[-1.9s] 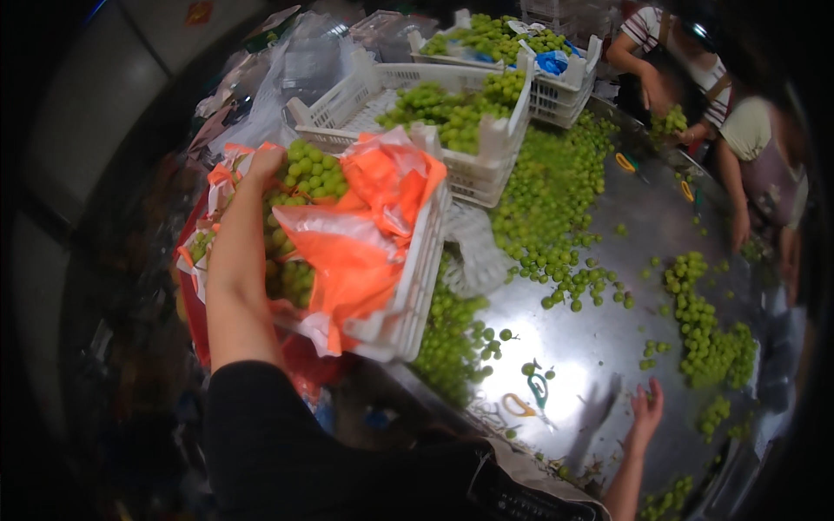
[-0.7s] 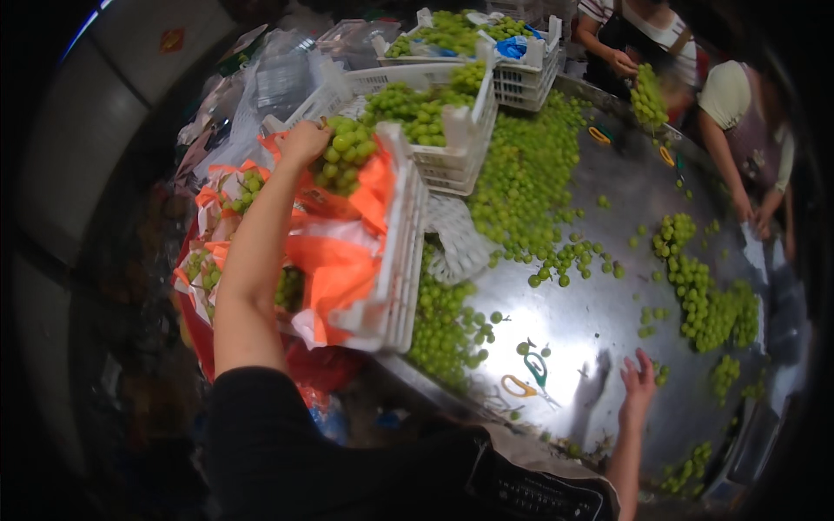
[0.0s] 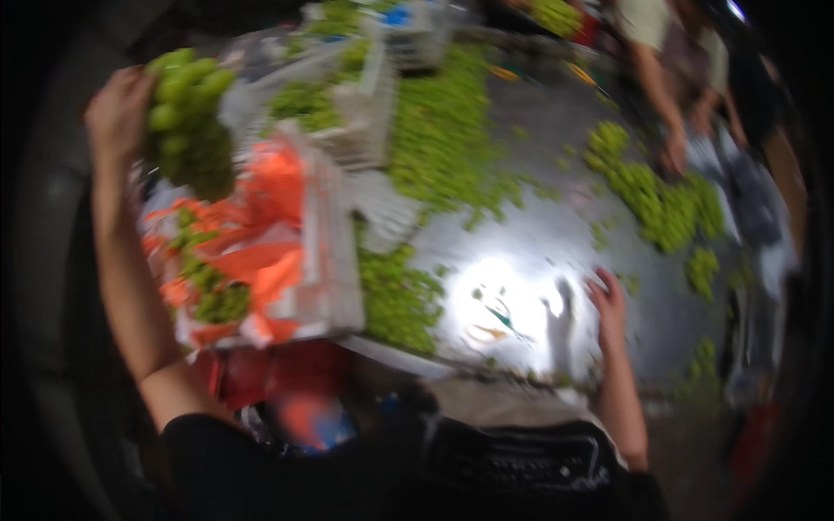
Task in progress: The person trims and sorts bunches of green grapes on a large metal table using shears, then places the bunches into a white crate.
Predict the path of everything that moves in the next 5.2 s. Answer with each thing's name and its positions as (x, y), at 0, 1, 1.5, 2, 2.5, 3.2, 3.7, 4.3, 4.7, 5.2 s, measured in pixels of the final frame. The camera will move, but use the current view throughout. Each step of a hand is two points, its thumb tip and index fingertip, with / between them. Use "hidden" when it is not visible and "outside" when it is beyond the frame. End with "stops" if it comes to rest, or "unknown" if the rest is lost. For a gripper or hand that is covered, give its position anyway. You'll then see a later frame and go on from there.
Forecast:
large green grape bunch: (189, 121) (568, 251) (564, 264) (566, 275) (560, 273) (560, 274) (563, 272) (567, 268) (571, 269) (581, 271)
shears with yellow and green handles: (495, 326) (498, 327) (500, 328) (476, 321) (510, 325) (519, 311) (533, 310) (560, 296) (558, 293) (564, 289)
left hand: (146, 71)/(143, 76) (568, 312)/(570, 305) (474, 326)/(492, 312) (464, 336)/(481, 311) (509, 338)/(524, 315) (521, 314)/(532, 309) (544, 302)/(547, 309) (568, 284)/(558, 299) (572, 281)/(568, 295) (581, 279)/(570, 293)
right hand: (593, 287)/(598, 270) (601, 313)/(602, 300) (566, 316)/(572, 312) (601, 323)/(603, 317) (566, 316)/(576, 300) (569, 305)/(580, 284) (567, 308)/(581, 278) (571, 304)/(583, 277) (567, 306)/(576, 279) (564, 306)/(573, 276)

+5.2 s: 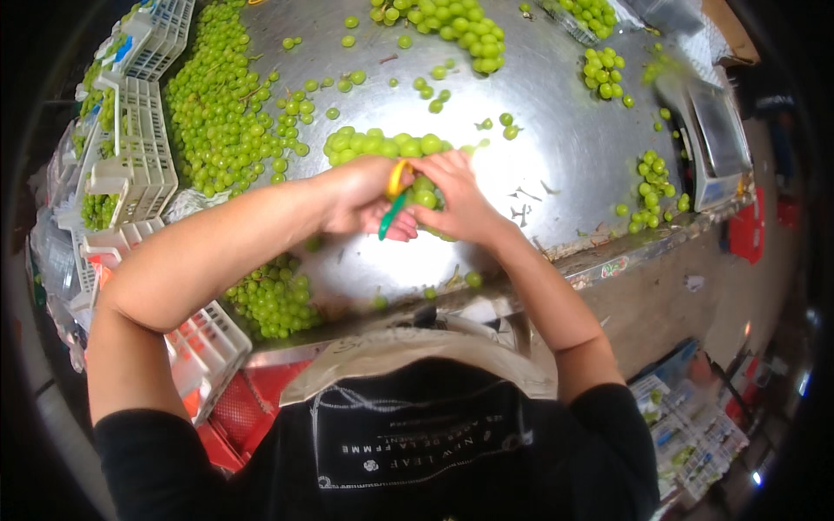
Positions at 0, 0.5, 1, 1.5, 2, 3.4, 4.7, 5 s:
large green grape bunch: (414, 156) (419, 168) (427, 153) (427, 153) (444, 173) (445, 185) (441, 193) (441, 193)
shears with yellow and green handles: (397, 194) (397, 179) (388, 197) (378, 215) (440, 265) (443, 262) (458, 262) (455, 266)
left hand: (411, 172)/(413, 190) (410, 161)/(415, 177) (392, 166)/(409, 184) (390, 183)/(400, 191) (447, 275)/(444, 261) (452, 252)/(460, 251) (452, 268)/(453, 260) (451, 266)/(454, 258)
right hand: (415, 210)/(407, 168) (415, 214)/(427, 151) (386, 228)/(384, 162) (389, 249)/(379, 173) (492, 200)/(498, 191) (490, 209)/(495, 219) (438, 272)/(445, 278) (437, 270)/(444, 278)

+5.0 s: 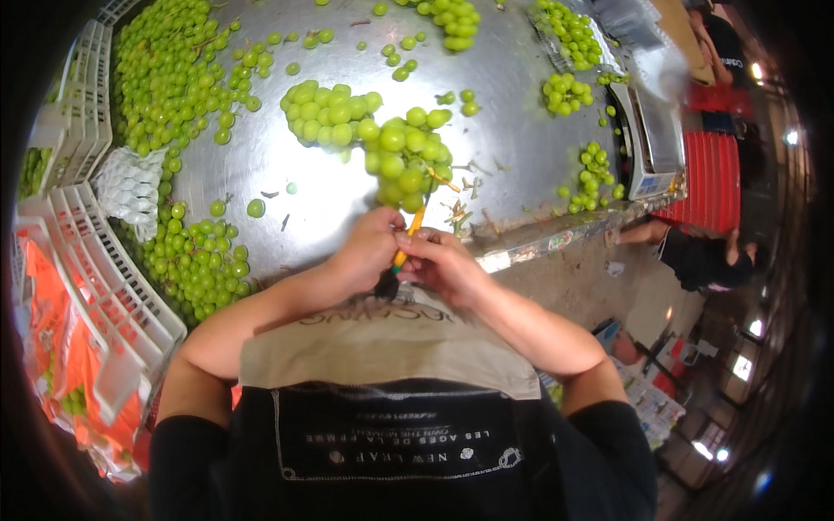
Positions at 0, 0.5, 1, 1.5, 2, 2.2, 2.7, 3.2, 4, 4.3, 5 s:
large green grape bunch: (408, 158) (406, 157) (394, 161) (396, 163) (397, 164) (395, 174) (395, 174) (395, 174) (386, 182) (386, 181) (400, 190)
shears with yellow and green handles: (410, 234) (402, 233) (388, 234) (394, 228) (393, 231) (404, 231) (408, 244) (313, 278) (260, 222) stops
left hand: (406, 234)/(408, 227) (413, 230)/(417, 221) (399, 215)/(404, 223) (405, 212)/(409, 219) (406, 211)/(409, 219) (419, 215)/(420, 224) (414, 237)/(407, 242) (328, 276)/(316, 258) (351, 224)/(342, 207) (349, 217)/(340, 200) (383, 218)/(383, 177)
right hand: (401, 235)/(406, 245) (443, 186)/(451, 185) (434, 179)/(441, 206) (431, 182)/(435, 210) (432, 188)/(434, 203) (451, 206)/(441, 218) (388, 235)/(397, 252) (439, 228)/(453, 188) (429, 198)/(435, 190) (427, 191)/(436, 188) (437, 179)/(424, 176)

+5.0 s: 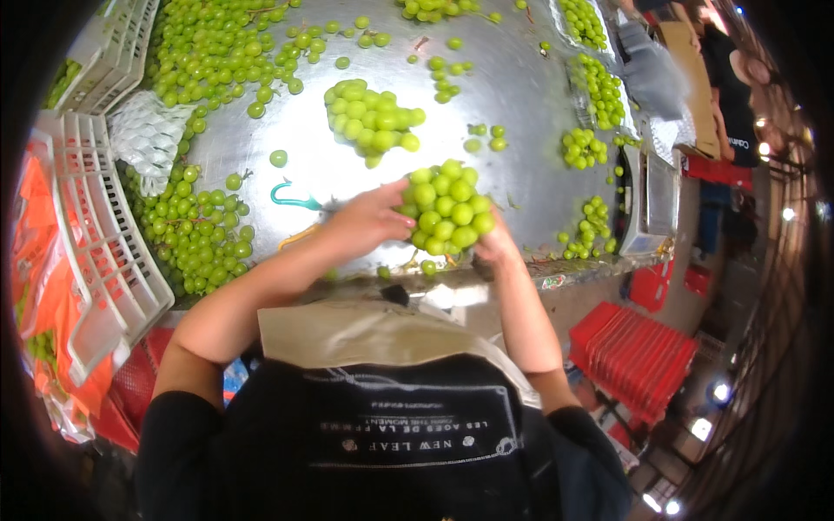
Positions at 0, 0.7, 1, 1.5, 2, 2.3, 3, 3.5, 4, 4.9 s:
large green grape bunch: (446, 208) (454, 205) (435, 164) (480, 196) (445, 190) (437, 181) (454, 172) (531, 167) (427, 146) (411, 109)
left hand: (405, 230)/(410, 190) (384, 115)/(453, 131) (356, 100)/(437, 110) (359, 98)/(448, 112) (344, 111)/(429, 112) (353, 118)/(423, 108) (372, 97)/(446, 106) (412, 145)/(427, 124) (366, 61)/(442, 75) (344, 73)/(418, 68)
right hand: (456, 203)/(443, 197) (521, 183)/(463, 179) (534, 206)/(501, 182) (535, 194)/(550, 131) (518, 203)/(517, 140) (509, 165)/(508, 129) (594, 176)/(516, 100) (577, 176)/(533, 118) (568, 151)/(481, 112) (423, 170)/(472, 120)

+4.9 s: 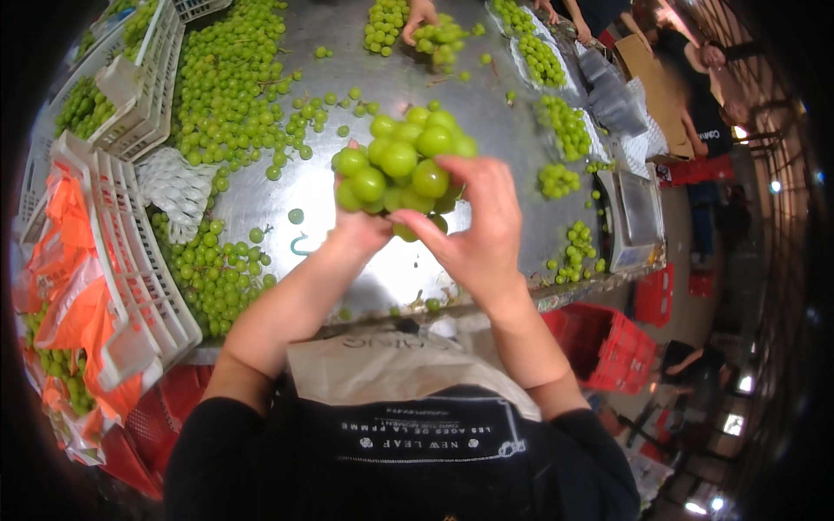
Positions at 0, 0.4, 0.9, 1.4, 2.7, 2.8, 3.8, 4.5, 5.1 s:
large green grape bunch: (404, 164) (401, 171) (413, 165) (498, 177) (498, 221) (498, 221) (491, 243) (489, 242) (432, 192)
left hand: (350, 141)/(404, 133) (348, 142)/(399, 132) (350, 137)/(403, 129) (421, 210)/(437, 102) (446, 213)/(450, 143) (439, 199)/(447, 134) (378, 142)/(392, 106) (438, 215)/(441, 187) (368, 129)/(433, 127)
right hand: (416, 208)/(445, 167) (451, 207)/(437, 177) (479, 201)/(480, 145) (546, 175)/(497, 138) (499, 195)/(477, 168) (501, 196)/(477, 168) (522, 209)/(487, 176) (527, 209)/(480, 175) (553, 193)/(464, 176)

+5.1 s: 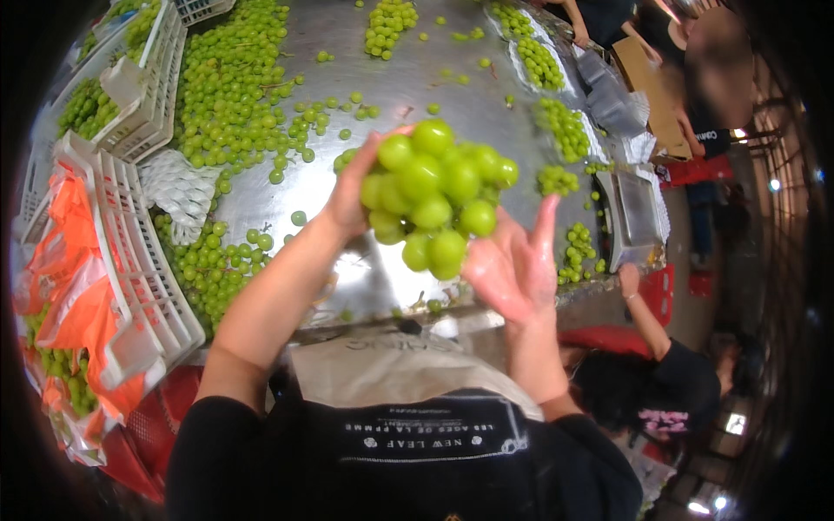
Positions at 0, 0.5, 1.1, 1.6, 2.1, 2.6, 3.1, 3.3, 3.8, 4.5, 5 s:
large green grape bunch: (435, 193) (398, 184) (424, 180) (487, 179) (524, 183) (528, 180) (519, 183) (516, 182) (506, 200) (494, 117) (496, 107)
small green grape cluster: (347, 163) (347, 163) (347, 163) (347, 163) (347, 163) (347, 163) (347, 163) (347, 163) (347, 163) (374, 177) (372, 174)
left hand: (373, 131)/(436, 129) (358, 152)/(408, 146) (360, 142)/(425, 147) (402, 153)/(445, 172) (457, 234)/(459, 195) (455, 217)/(448, 187) (457, 241)/(459, 215) (455, 242)/(459, 215) (355, 206)/(353, 182) (345, 191)/(346, 155) (368, 188)/(388, 166)
right hand: (554, 193)/(467, 177) (503, 209)/(496, 168) (497, 188)/(465, 152) (526, 179)/(479, 146) (519, 186)/(489, 157) (519, 179)/(488, 149) (556, 191)/(517, 153) (556, 189)/(518, 153) (554, 205)/(517, 182) (525, 115)/(526, 122) (491, 163)/(504, 156)

